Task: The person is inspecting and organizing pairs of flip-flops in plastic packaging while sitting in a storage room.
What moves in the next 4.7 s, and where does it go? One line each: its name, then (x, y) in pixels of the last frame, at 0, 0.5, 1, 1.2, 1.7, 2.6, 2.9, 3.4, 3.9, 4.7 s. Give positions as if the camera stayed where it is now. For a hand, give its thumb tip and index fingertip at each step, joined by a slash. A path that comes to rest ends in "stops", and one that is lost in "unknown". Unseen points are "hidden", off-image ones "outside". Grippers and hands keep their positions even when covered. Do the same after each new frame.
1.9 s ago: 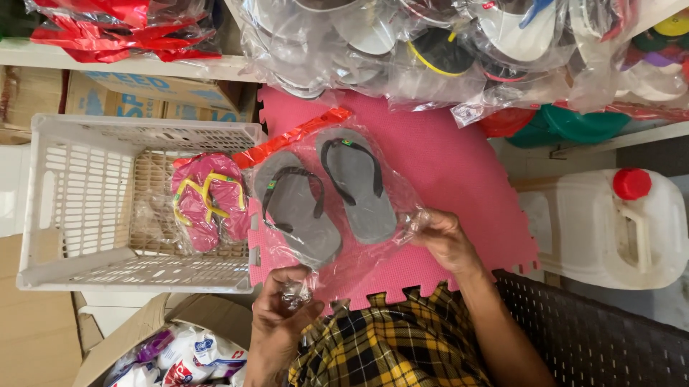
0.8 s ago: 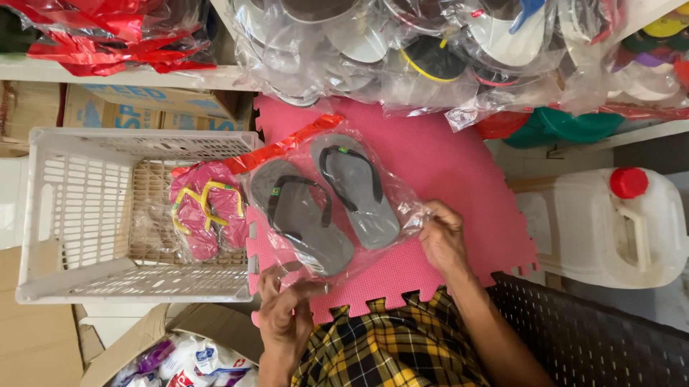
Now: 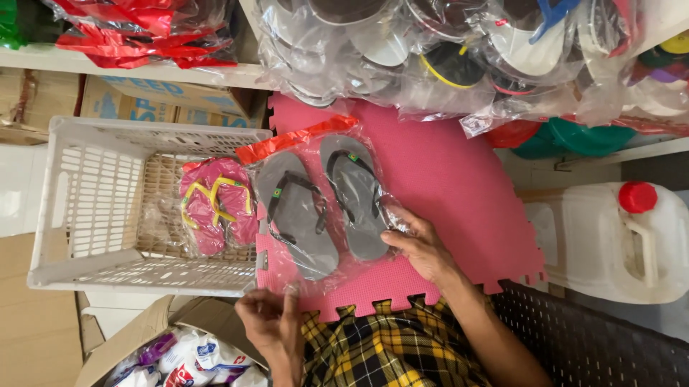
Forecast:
bagged gray flip-flops: (325, 204) (323, 203) (323, 202) (321, 204) (321, 202) (296, 212) (292, 219) (304, 226) (309, 225) (315, 223)
left hand: (290, 287)/(269, 294) (292, 300)/(290, 265) (267, 270)/(267, 258) (252, 273)/(268, 249) (289, 263)/(300, 254) (267, 305)/(274, 294) (266, 307)/(272, 276) (271, 307)/(279, 279) (281, 305)/(280, 290) (279, 301)/(286, 282)
right hand: (385, 239)/(388, 208) (382, 247)/(387, 214) (377, 255)/(378, 215) (373, 256)/(380, 216) (371, 257)/(377, 217) (359, 272)/(350, 227) (365, 261)/(351, 208) (370, 184)/(362, 169) (364, 188)/(360, 155) (377, 148)/(375, 135)

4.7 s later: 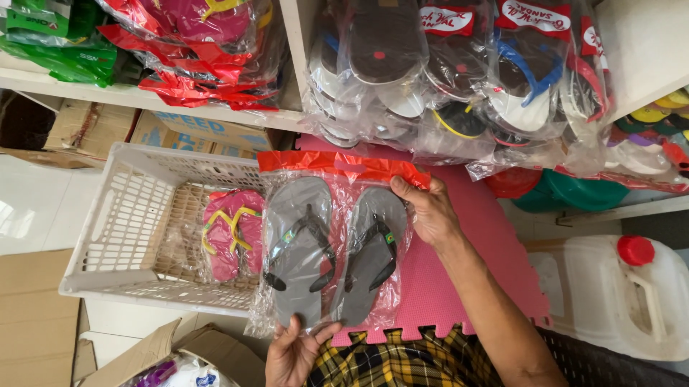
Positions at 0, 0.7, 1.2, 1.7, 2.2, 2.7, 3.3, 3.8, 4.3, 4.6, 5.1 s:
bagged gray flip-flops: (336, 245) (336, 242) (304, 237) (213, 160) (137, 83) outside outside outside outside outside outside
left hand: (292, 321)/(300, 303) (288, 313)/(306, 291) (267, 307)/(289, 276) (199, 243)/(217, 213) (148, 181)/(162, 158) (119, 65)/(125, 48) outside outside outside/(156, 2) outside/(137, 7) (173, 174)/(200, 166)
right hand: (396, 183)/(394, 173) (397, 172)/(393, 166) (403, 159)/(371, 150) (358, 196)/(336, 201) (268, 158)/(266, 126) (228, 70)/(241, 25) (227, 13)/outside (212, 9)/outside (233, 13)/outside (227, 11)/outside (254, 131)/(252, 116)

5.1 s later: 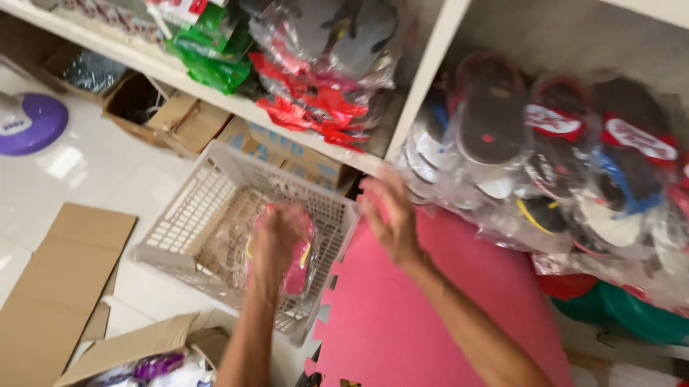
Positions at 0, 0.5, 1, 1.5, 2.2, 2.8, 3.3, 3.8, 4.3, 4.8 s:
bagged pink flip-flops: (293, 249) (293, 249) (293, 249) (293, 249) (290, 268) (281, 259) (280, 259) (254, 253) (323, 277) (395, 320)
pink flip-flop with yellow strap: (299, 252) (299, 252) (299, 252) (299, 252) (300, 266) (291, 255) (291, 256) (265, 242) (344, 273) (417, 309)
left hand: (267, 208)/(290, 205) (383, 279)/(411, 271) (354, 291)/(377, 272) (282, 289)/(280, 273) (271, 273)/(269, 274) (272, 279)/(274, 275) (270, 278)/(273, 270) (247, 269)/(242, 261) (340, 336)/(324, 312) (381, 372)/(378, 349)
right hand: (366, 201)/(366, 186) (398, 257)/(394, 230) (371, 292)/(356, 259) (388, 263)/(367, 260) (351, 279)/(347, 270) (345, 277)/(341, 270) (348, 282)/(344, 275) (345, 281)/(342, 275) (367, 286)/(357, 259) (463, 322)/(437, 293)

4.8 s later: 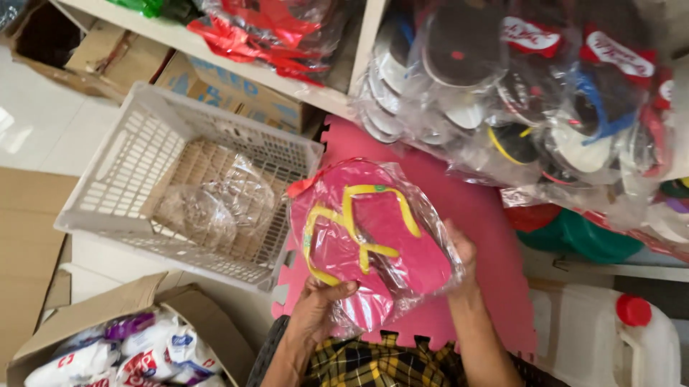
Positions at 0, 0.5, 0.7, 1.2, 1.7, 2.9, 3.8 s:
bagged pink flip-flops: (368, 239) (376, 239) (373, 241) (364, 240) (372, 244) (379, 225) (388, 181)
pink flip-flop with yellow strap: (390, 224) (402, 225) (400, 229) (384, 231) (383, 226) (393, 208) (395, 165)
left hand: (354, 288)/(351, 267) (366, 292)/(360, 270) (364, 296)/(359, 269) (342, 292)/(336, 266) (333, 279)/(345, 267) (342, 277)/(337, 268) (312, 229)/(306, 244)
right hand: (437, 232)/(411, 206) (457, 240)/(428, 225) (449, 235)/(435, 226) (434, 235)/(427, 219) (461, 242)/(427, 234) (456, 221)/(456, 214) (451, 149)/(448, 154)

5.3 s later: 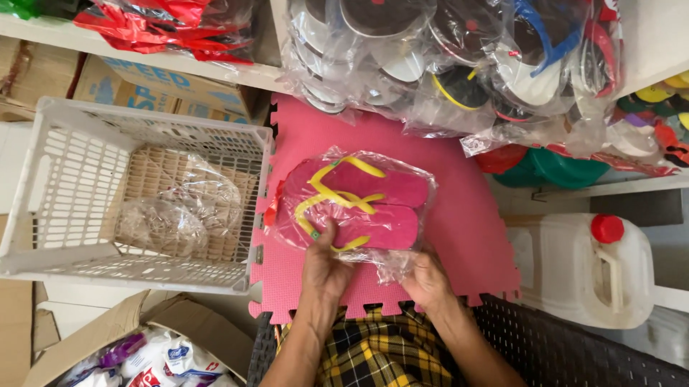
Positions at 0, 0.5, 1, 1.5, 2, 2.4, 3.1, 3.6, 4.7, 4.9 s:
bagged pink flip-flops: (350, 207) (331, 213) (335, 221) (332, 220) (322, 215) (328, 217) (330, 216) (324, 219) (335, 219) (356, 225)
pink flip-flop with yellow strap: (361, 185) (343, 186) (347, 198) (343, 198) (328, 191) (337, 195) (338, 194) (337, 195) (343, 197) (361, 201)
left hand: (329, 221)/(337, 212) (305, 229)/(314, 223) (311, 247)/(319, 229) (309, 253)/(309, 248) (300, 249)/(304, 230) (312, 255)/(314, 241) (326, 263)/(316, 239) (321, 268)/(313, 243) (335, 261)/(322, 234) (300, 304)/(316, 310)
right hand: (397, 249)/(391, 236) (426, 235)/(409, 235) (402, 236)/(389, 228) (431, 228)/(425, 225) (420, 235)/(410, 228) (422, 249)/(404, 231) (409, 233)/(412, 200) (410, 218)/(404, 206) (428, 232)/(403, 191) (414, 242)/(430, 193)

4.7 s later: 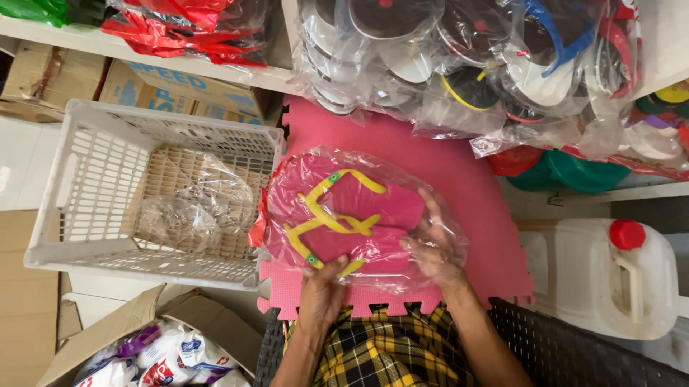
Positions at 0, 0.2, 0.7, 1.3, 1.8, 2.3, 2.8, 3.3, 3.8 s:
bagged pink flip-flops: (347, 218) (368, 225) (367, 231) (359, 224) (339, 225) (338, 236) stops
pink flip-flop with yellow strap: (355, 197) (373, 201) (371, 207) (379, 204) (415, 204) (528, 202) (586, 207) (416, 181) (386, 196)
left hand: (347, 259)/(334, 233) (312, 301)/(327, 307) (303, 197)/(305, 202) (274, 193)/(284, 202) (255, 194)/(262, 198) (269, 201)/(269, 205) (369, 199)/(374, 180) (375, 184)/(368, 140) (353, 190)/(352, 156)
right hand: (440, 232)/(416, 191) (426, 243)/(443, 193) (425, 247)/(437, 201) (427, 244)/(436, 204) (466, 221)/(471, 207) (600, 244)/(617, 230) (675, 272)/(681, 268) (472, 238)/(481, 220) (411, 214)/(415, 208)

